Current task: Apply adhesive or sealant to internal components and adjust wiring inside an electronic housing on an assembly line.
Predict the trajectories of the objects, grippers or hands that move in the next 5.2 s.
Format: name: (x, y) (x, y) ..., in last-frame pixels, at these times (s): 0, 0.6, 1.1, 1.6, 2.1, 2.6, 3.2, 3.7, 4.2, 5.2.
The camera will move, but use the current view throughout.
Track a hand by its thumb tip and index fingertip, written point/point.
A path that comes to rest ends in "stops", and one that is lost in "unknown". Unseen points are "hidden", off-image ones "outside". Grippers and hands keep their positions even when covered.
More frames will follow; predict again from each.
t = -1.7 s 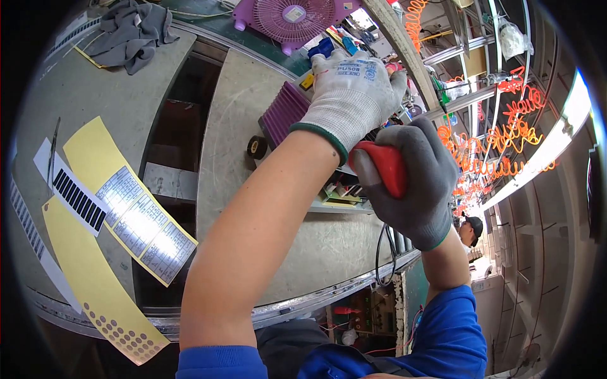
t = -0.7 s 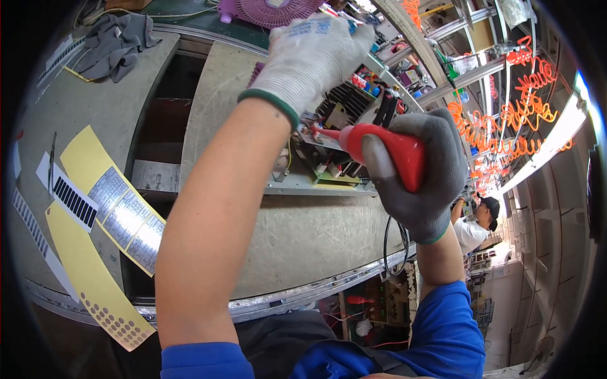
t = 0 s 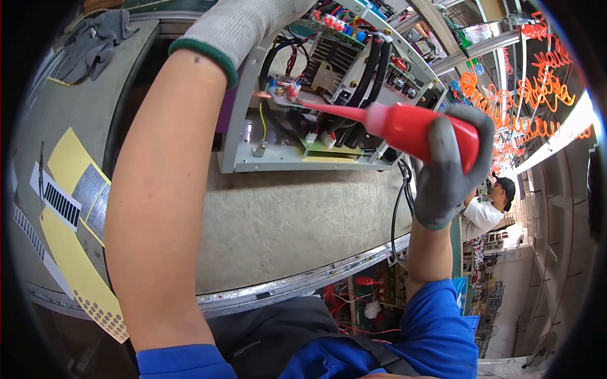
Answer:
red squeeze bottle of adhesive: (413, 129) (376, 161) (376, 158) (377, 151) (360, 144) (370, 156) (403, 145) (383, 237) (375, 232) (373, 224)
open metal electronic housing with purple front: (332, 95) (328, 93) (330, 92) (334, 89) (341, 88) (337, 88) (327, 90) (365, 138) (340, 124) (340, 124)
left hand: outside outside outside outside outside outside outside (324, 36)/(326, 23) (250, 173)/(248, 154) (228, 165)/(221, 123)
right hand: (427, 124)/(445, 113) (372, 159)/(397, 147) (374, 157)/(399, 146) (369, 141)/(392, 133) (348, 130)/(361, 122) (361, 145)/(379, 136) (411, 139)/(425, 137) (399, 227)/(385, 224) (393, 226)/(381, 228) (394, 219)/(378, 217)

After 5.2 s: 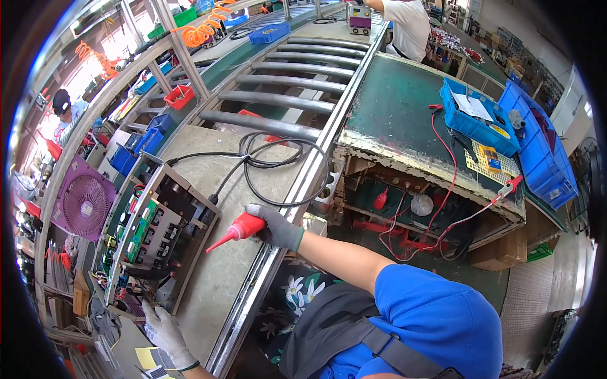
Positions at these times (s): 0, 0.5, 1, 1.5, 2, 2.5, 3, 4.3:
red squeeze bottle of adhesive: (243, 227) (237, 231) (238, 230) (245, 227) (241, 226) (230, 239) (241, 227) hidden
left hand: (155, 307)/(141, 299) (162, 306)/(149, 294) (162, 308)/(150, 298) (158, 308)/(147, 298) (160, 307)/(148, 295) (165, 309)/(153, 297) (187, 307)/(175, 289) (120, 310)/(110, 305)
right hand: (249, 204)/(245, 216) (256, 197)/(249, 211) (250, 201)/(247, 215) (248, 202)/(245, 217) (253, 200)/(248, 213) (253, 199)/(246, 213) (247, 202)/(244, 215) (258, 278)/(246, 265)

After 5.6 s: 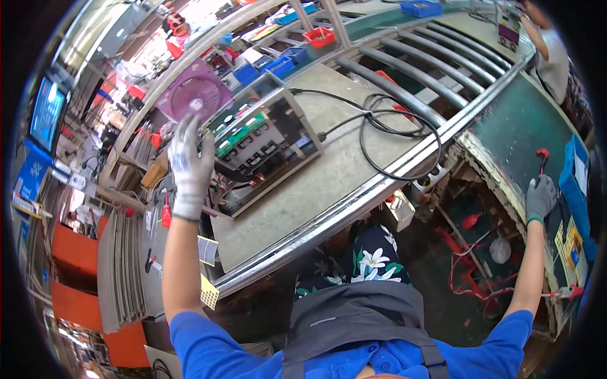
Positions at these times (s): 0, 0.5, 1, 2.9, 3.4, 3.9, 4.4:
open metal electronic housing with purple front: (258, 147) (258, 147) (247, 137) (222, 151) stops
coiled black power cord: (391, 128) (391, 128) (391, 128) (313, 221) (317, 216) (309, 205) (277, 215)
left hand: (205, 135)/(195, 117) (214, 198)/(204, 183) (208, 175)/(198, 169) (352, 197)/(355, 176) (345, 217)/(344, 171) (372, 215)/(379, 179) (326, 223)/(345, 194)
right hand: (531, 181)/(538, 175) (336, 164)/(346, 135) (293, 182)/(306, 143) (389, 154)/(377, 157) (397, 182)/(379, 192) (409, 184)/(415, 176) (397, 176)/(408, 165)

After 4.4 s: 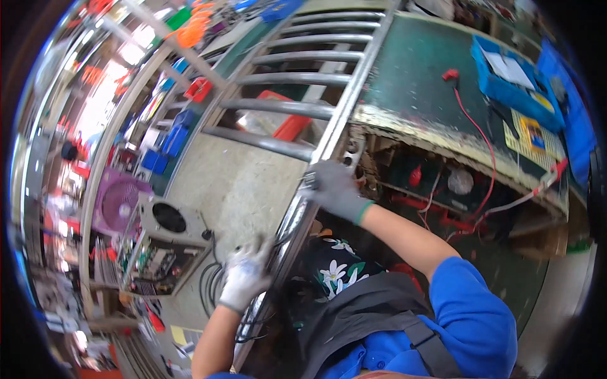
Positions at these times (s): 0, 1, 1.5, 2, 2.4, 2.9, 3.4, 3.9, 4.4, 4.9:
open metal electronic housing with purple front: (163, 248) (163, 248) (163, 248) (163, 248) (163, 248) (158, 259) (186, 288) (198, 303) (203, 286) (197, 289)
coiled black power cord: (226, 289) (249, 329) stops
red test clips with lead: hidden (302, 217) (300, 249) (283, 182) (288, 176) (282, 188) (286, 180) stops
left hand: (268, 271)/(267, 238) (286, 233)/(319, 218) (300, 272)/(294, 248) (292, 197)/(279, 198) (297, 187)/(283, 191) (145, 255)/(130, 253) (195, 317)/(189, 313) (179, 366)/(172, 362) (178, 352)/(165, 349) (177, 349)/(162, 348)
right hand: (300, 195)/(305, 178) (329, 256)/(327, 248) (300, 255)/(294, 242) (308, 179)/(306, 153) (305, 183)/(297, 158) (288, 209)/(275, 186) (186, 288)/(167, 256) (186, 328)/(172, 326) (183, 346)/(178, 343) (179, 348)/(178, 340)

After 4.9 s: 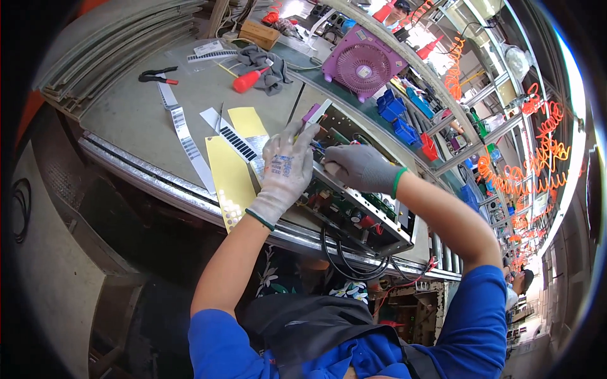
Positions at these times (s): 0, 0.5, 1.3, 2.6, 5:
open metal electronic housing with purple front: (353, 185) (353, 175) (356, 181) (365, 181) (454, 217)
red test clips with lead: (431, 264) (431, 264) (431, 264) (431, 264) (423, 277)
left hand: (308, 152)/(313, 127) (313, 182)/(319, 163) (313, 179)/(313, 162) (320, 180)/(314, 153) (426, 308)/(425, 294)
right hand: (330, 168)/(332, 165) (328, 172)/(328, 166) (325, 171)/(321, 167) (342, 153)/(335, 149) (415, 315)/(427, 309)

